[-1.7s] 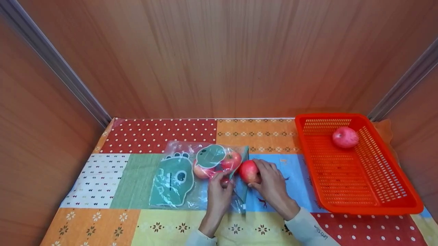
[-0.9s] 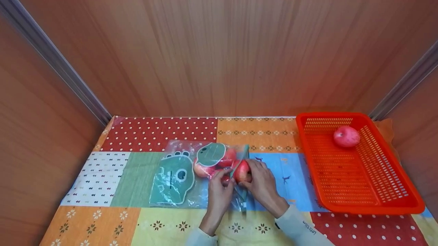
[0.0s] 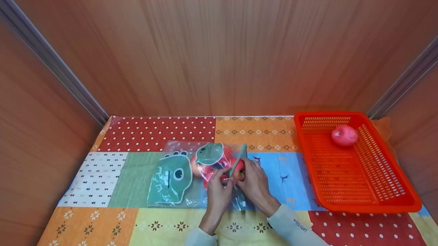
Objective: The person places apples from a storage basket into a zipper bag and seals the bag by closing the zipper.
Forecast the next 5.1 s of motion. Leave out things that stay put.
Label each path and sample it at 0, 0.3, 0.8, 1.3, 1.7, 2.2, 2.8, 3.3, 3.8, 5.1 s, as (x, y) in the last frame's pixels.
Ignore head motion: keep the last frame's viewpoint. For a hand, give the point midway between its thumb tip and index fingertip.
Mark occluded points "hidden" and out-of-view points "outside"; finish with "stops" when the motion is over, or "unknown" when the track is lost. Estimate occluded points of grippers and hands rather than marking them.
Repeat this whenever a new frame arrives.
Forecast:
red-yellow apple: (238, 170) (237, 170) (236, 171) (231, 173) stops
right hand: (235, 168) (233, 169) (233, 170) (230, 172) (232, 172) (243, 172) (280, 163) (312, 153) (330, 145) (347, 139)

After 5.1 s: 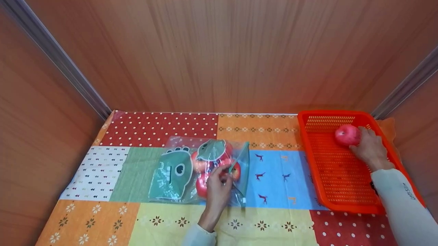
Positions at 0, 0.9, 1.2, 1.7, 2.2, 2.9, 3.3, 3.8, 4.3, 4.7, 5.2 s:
pink-red apple: (347, 135) (344, 136) (341, 137) (337, 139) (332, 140) (330, 143) (328, 145) (328, 148) (327, 152) (329, 144) (323, 142)
right hand: (351, 139) (345, 139) (341, 140) (335, 141) (326, 141) (324, 142) (322, 144) (319, 149) (320, 151) (322, 145) (320, 144)

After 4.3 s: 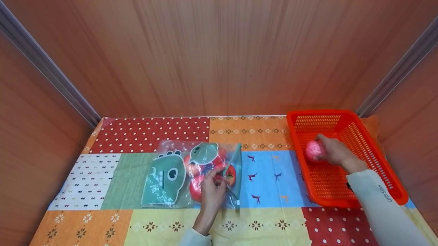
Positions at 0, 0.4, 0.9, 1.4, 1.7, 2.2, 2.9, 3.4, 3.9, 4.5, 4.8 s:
pink-red apple: (315, 151) (316, 143) (311, 141) (293, 144) (278, 154) (268, 161) (255, 171) (251, 172) (247, 174) (240, 175) (236, 176)
right hand: (309, 150) (311, 144) (308, 144) (290, 148) (276, 157) (265, 164) (251, 173) (247, 174) (243, 174) (236, 175) (231, 176)

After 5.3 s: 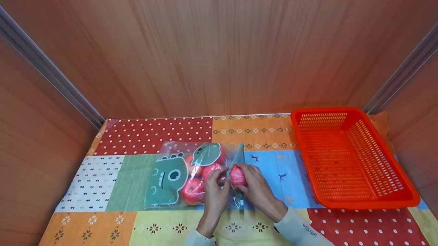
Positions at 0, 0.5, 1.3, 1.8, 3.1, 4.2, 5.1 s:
pink-red apple: (239, 176) (236, 176) (232, 177) (227, 178) stops
right hand: (233, 176) (230, 175) (227, 176) (227, 179) (242, 162) (239, 148) (237, 146)

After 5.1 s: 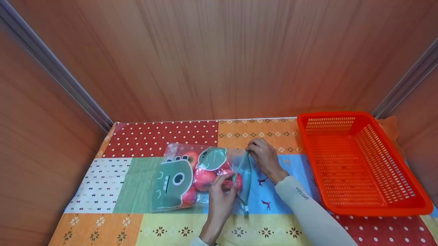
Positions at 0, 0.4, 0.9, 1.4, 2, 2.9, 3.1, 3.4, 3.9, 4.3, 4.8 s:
clear zipper bag with green dinosaur print: (202, 179) (202, 179) (201, 179) (201, 179) (202, 179) (202, 179) (202, 179) (202, 179) (204, 177) (207, 174) (212, 171)
pink-red apple: (232, 182) (232, 182) (232, 182) (232, 182) (232, 182) (232, 182) (232, 182) (232, 182) (231, 182) (231, 178) (233, 170)
left hand: (234, 179) (236, 182) (240, 207) (234, 216) (236, 214) (236, 218) (237, 217) (237, 217) (235, 211) (231, 198) (226, 187)
right hand: (242, 150) (243, 150) (243, 150) (244, 149) (244, 149) (245, 148) (245, 148) (245, 148) (247, 148) (252, 145) (259, 144)

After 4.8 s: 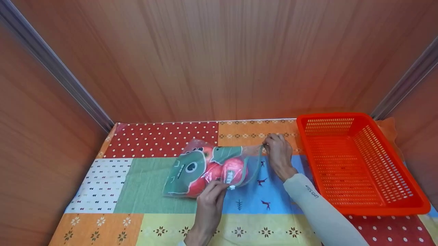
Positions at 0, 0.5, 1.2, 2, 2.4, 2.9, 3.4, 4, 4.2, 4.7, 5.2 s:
clear zipper bag with green dinosaur print: (212, 172) (215, 168) (222, 166) (230, 164) (233, 163) (240, 161) (243, 158) (247, 155) (249, 154) (254, 153) (261, 153)
pink-red apple: (233, 170) (235, 165) (237, 162) (236, 160) (238, 159) (242, 156) (243, 153) (243, 149) (239, 151) (243, 151) (252, 154)
left hand: (226, 187) (217, 176) (212, 169) (205, 161) (205, 158) (208, 153) (208, 148) (207, 143) (207, 141) (209, 136) (213, 133)
right hand: (259, 144) (264, 145) (272, 148) (278, 148) (283, 149) (289, 147) (293, 145) (302, 141) (305, 138) (313, 135) (323, 130)

